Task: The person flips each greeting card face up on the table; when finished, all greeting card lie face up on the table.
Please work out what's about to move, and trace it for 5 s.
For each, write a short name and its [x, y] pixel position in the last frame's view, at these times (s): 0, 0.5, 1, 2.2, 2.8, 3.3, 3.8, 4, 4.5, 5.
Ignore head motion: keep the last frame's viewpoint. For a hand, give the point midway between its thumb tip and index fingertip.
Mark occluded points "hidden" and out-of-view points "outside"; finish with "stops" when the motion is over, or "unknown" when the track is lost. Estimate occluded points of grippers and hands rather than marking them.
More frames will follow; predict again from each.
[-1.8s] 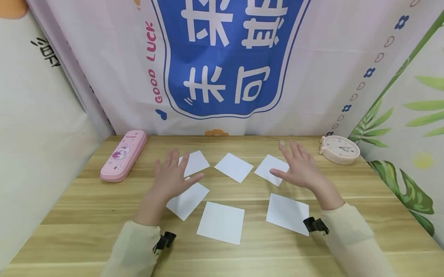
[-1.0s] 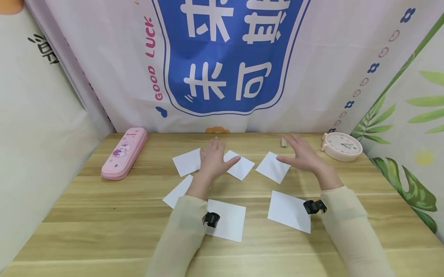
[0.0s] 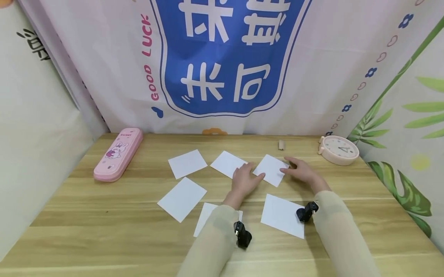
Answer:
greeting card with pink blossoms: [271, 170] [272, 170] [274, 171] [275, 175] [276, 175] [276, 176] stops
right hand: [276, 163] [277, 168] [279, 169] [278, 168] [279, 170] [278, 170] [281, 169] stops

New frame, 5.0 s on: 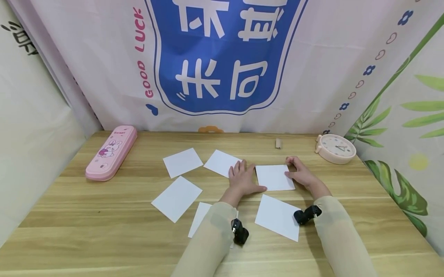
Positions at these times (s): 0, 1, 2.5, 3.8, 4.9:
greeting card with pink blossoms: [275, 178] [273, 172] [279, 167] [280, 166] [279, 170]
left hand: [254, 175] [253, 169] [254, 165] [259, 166] [261, 171]
right hand: [279, 166] [280, 166] [287, 163] [288, 165] [286, 171]

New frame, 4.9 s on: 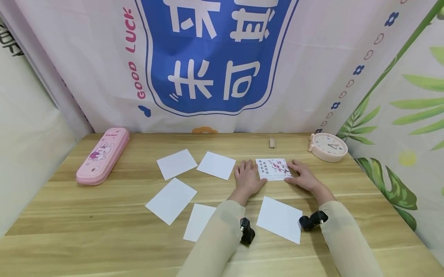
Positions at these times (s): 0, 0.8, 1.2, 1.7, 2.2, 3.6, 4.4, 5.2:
left hand: [256, 171] [254, 159] [217, 149] [195, 163] [193, 169] [194, 173] [194, 171] [193, 168]
right hand: [280, 171] [282, 158] [265, 144] [227, 156] [224, 166] [223, 168] [224, 165] [225, 164]

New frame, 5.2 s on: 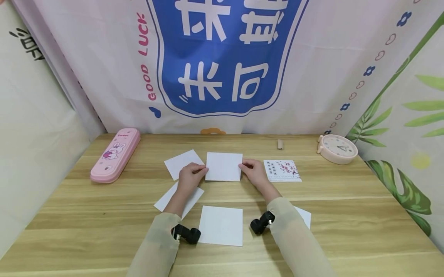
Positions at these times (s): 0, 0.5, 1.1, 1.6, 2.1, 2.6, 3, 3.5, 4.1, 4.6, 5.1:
greeting card reading 老师您辛苦了: [223, 167] [225, 162] [225, 165] [226, 161] [231, 164] [232, 171] stops
left hand: [201, 168] [202, 163] [202, 163] [203, 160] [208, 164] [212, 171] [213, 173] [212, 173] [212, 174] [208, 168] [177, 155]
right hand: [233, 164] [235, 160] [234, 162] [236, 159] [240, 165] [240, 171] [239, 174] [239, 174] [240, 172] [239, 167] [219, 150]

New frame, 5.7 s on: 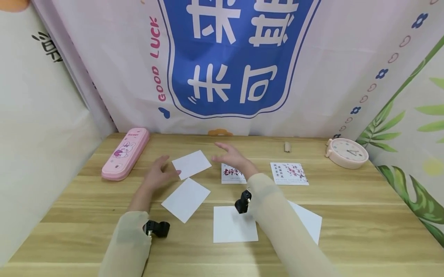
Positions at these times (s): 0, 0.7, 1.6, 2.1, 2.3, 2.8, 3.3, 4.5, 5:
right hand: [207, 151] [204, 161] [201, 166] [200, 166] unknown

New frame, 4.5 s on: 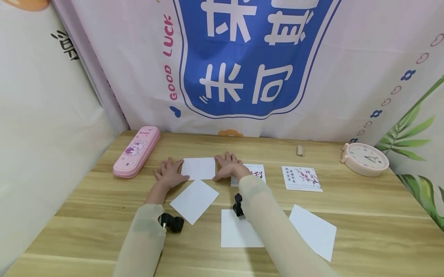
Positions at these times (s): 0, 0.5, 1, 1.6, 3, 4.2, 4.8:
greeting card reading 桃李满天下: [198, 168] [199, 169] [199, 168] [198, 167] [197, 155] [200, 161] [202, 165]
left hand: [180, 168] [179, 169] [179, 169] [179, 165] [174, 156] [180, 162] [183, 167]

